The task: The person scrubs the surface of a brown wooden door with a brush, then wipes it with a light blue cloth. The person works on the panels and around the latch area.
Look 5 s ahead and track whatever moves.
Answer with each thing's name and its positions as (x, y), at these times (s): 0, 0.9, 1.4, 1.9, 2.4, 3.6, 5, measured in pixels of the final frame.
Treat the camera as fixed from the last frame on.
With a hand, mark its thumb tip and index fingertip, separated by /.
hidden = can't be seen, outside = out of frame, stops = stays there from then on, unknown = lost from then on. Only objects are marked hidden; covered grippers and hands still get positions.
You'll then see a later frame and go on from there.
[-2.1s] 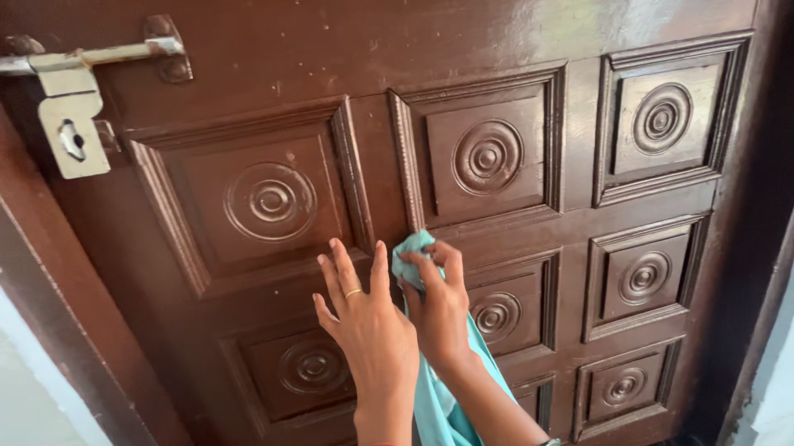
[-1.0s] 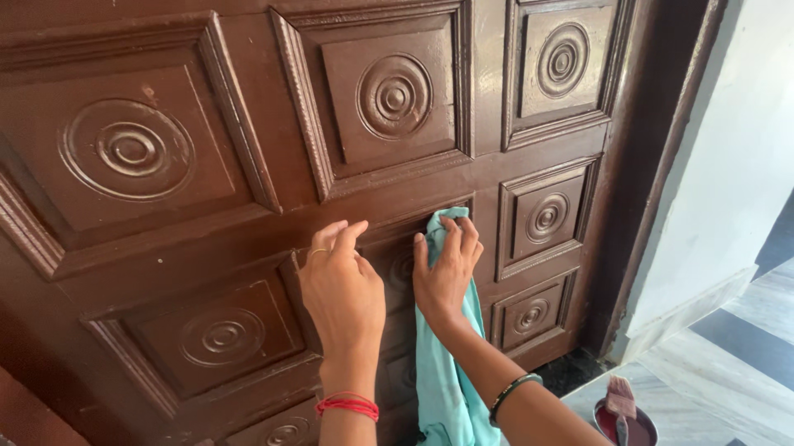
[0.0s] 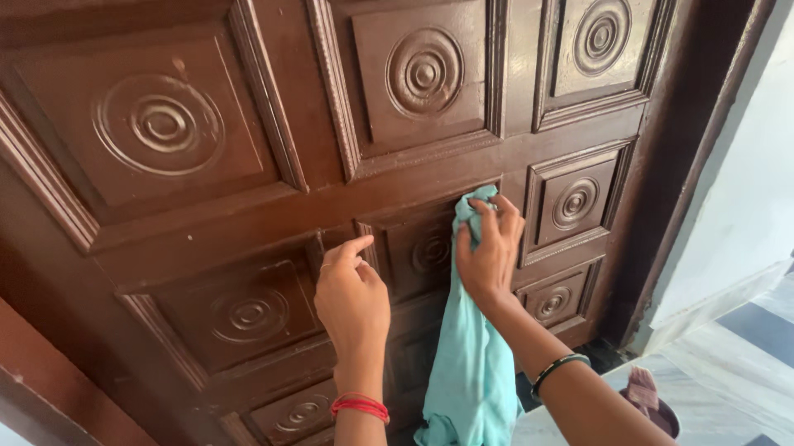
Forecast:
light blue cloth: (469, 341) (407, 381) (432, 379) (458, 343) (475, 387) (460, 416) (511, 320)
left hand: (360, 263)/(368, 240) (351, 280)/(360, 265) (362, 261)/(369, 241) (405, 260)/(405, 231) (424, 282)/(429, 263) (410, 316)/(415, 300) (487, 237)/(492, 212)
right hand: (465, 224)/(472, 200) (378, 279)/(375, 260) (403, 267)/(397, 247) (464, 230)/(449, 207) (477, 286)/(484, 269) (469, 312)/(473, 298) (522, 197)/(544, 170)

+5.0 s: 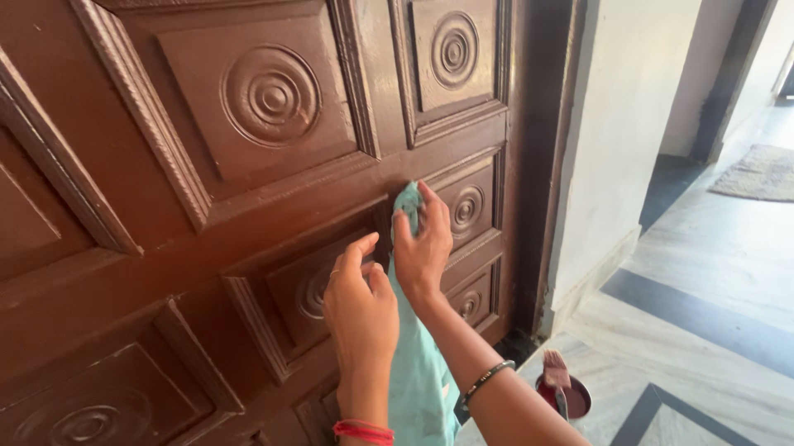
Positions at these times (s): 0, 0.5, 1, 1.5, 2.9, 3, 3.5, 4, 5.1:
light blue cloth: (416, 347) (419, 405) (410, 373) (421, 394) (183, 390) (211, 388) (208, 379) (277, 363) (186, 424)
left hand: (371, 267)/(372, 238) (390, 275)/(380, 247) (377, 291)/(367, 261) (380, 298)/(376, 263) (203, 366)/(168, 357) (189, 366)/(159, 356) (128, 311)/(131, 280) (209, 285)/(191, 239) (56, 370)/(2, 298)
right hand: (405, 216)/(421, 186) (408, 310)/(416, 271) (411, 258)/(415, 230) (427, 312)/(434, 299) (163, 335)/(124, 302) (179, 325)/(152, 303) (160, 318)/(141, 282) (238, 292)/(219, 252) (137, 301)/(147, 263)

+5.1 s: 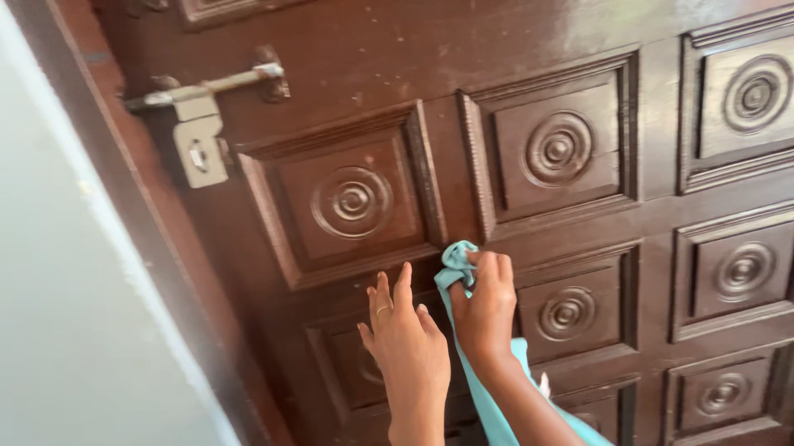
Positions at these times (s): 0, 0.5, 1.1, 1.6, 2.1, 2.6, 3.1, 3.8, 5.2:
light blue cloth: (478, 372) (369, 285) (401, 327) (451, 267) (399, 276) (393, 276) (413, 285) (388, 283) (400, 278)
left hand: (420, 308)/(403, 260) (321, 297)/(292, 249) (320, 297)/(294, 242) (351, 280)/(328, 226) (356, 279)/(331, 229) (348, 287)/(316, 231) (335, 285)/(301, 228) (346, 283)/(304, 228) (327, 291)/(296, 232)
right hand: (456, 280)/(470, 256) (370, 167)/(363, 129) (382, 272)/(364, 256) (405, 176)/(370, 139) (387, 216)/(351, 186) (388, 215)/(354, 184) (399, 208)/(353, 188) (370, 225)/(328, 185) (392, 193)/(349, 166)

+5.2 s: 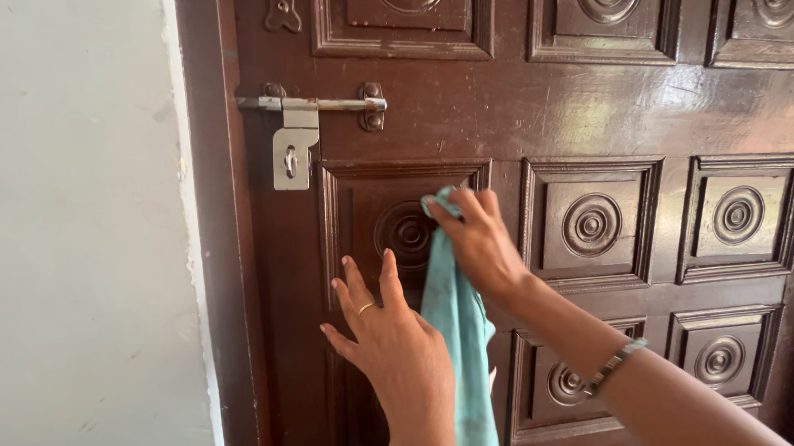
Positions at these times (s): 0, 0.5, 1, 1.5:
light blue cloth: (457, 316) (451, 328) (450, 332) (457, 350)
left hand: (402, 314)/(382, 253) (394, 315)/(373, 254) (411, 304)/(393, 243) (412, 307)/(400, 252)
right hand: (461, 235)/(429, 203) (457, 248)/(426, 222) (447, 264)/(417, 243) (440, 271)/(409, 248)

